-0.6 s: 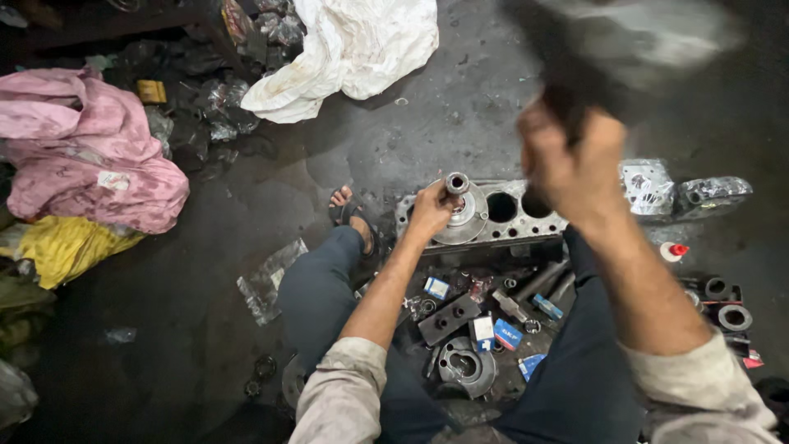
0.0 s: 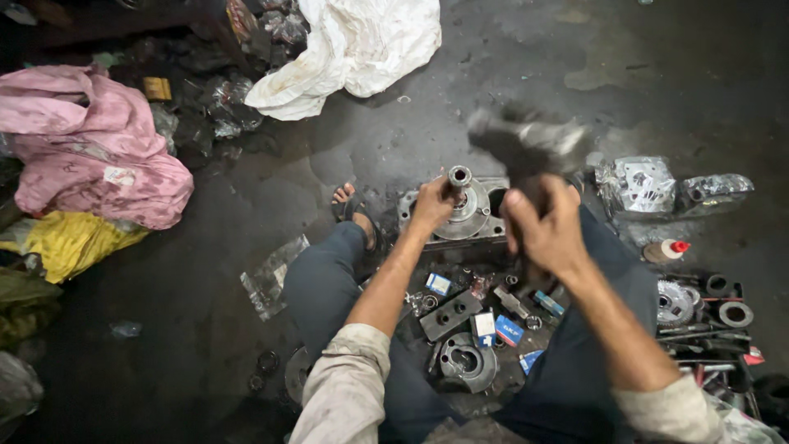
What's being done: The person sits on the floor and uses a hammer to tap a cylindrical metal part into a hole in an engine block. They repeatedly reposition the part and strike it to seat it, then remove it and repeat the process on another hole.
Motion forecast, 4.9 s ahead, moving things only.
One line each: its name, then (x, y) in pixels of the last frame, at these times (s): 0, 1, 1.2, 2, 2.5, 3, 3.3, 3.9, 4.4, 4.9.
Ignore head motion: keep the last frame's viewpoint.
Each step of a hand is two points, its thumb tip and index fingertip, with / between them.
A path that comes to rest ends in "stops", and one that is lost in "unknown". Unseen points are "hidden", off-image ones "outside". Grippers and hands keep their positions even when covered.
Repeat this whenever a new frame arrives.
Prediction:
hammer: (530, 160) (546, 208) (515, 236) (515, 236) (515, 236) (515, 236) (515, 236) (515, 236) (515, 236) (529, 218)
steel driver tube: (457, 183) (456, 157) (515, 201) (546, 212) (535, 223) (540, 225) (551, 222) (529, 217) (469, 183) (460, 181)
crankshaft assembly: (461, 212) (461, 212) (461, 212) (443, 189) (459, 215) (454, 206) (452, 206) (463, 208) (458, 213) (458, 213)
left hand: (457, 194)/(463, 181) (466, 166)/(457, 145) (482, 191)/(479, 153) (418, 164)/(423, 148) (407, 206)/(421, 167) (418, 187)/(425, 153) (449, 170)/(437, 151) (469, 184)/(451, 165) (484, 174)/(484, 163) (469, 191)/(468, 173)
right hand: (507, 192)/(512, 193) (531, 199)/(534, 201) (547, 197)/(524, 192) (529, 206)/(530, 212) (517, 214)/(518, 222) (525, 208)/(524, 220) (541, 204)/(540, 211) (521, 217)/(530, 197) (528, 201)/(539, 164) (507, 225)/(537, 224)

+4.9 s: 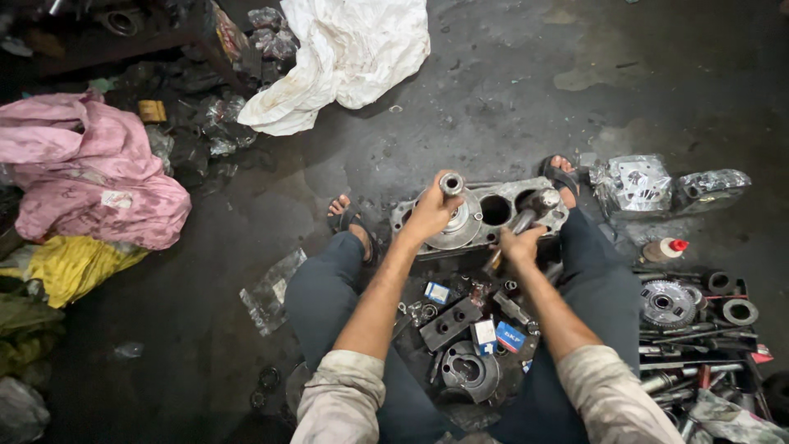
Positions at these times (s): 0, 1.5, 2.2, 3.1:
hammer: (524, 222) (503, 198) (517, 243) (517, 243)
steel driver tube: (451, 190) (436, 184) (532, 211) (516, 225)
crankshaft assembly: (454, 221) (454, 221) (446, 211) (417, 199)
left hand: (461, 199)/(459, 182) (449, 193)/(449, 180) (452, 217)/(437, 180) (362, 185)/(372, 154)
right hand: (502, 231)/(533, 227) (492, 221)/(499, 208) (519, 199)/(522, 206) (500, 224)/(509, 221)

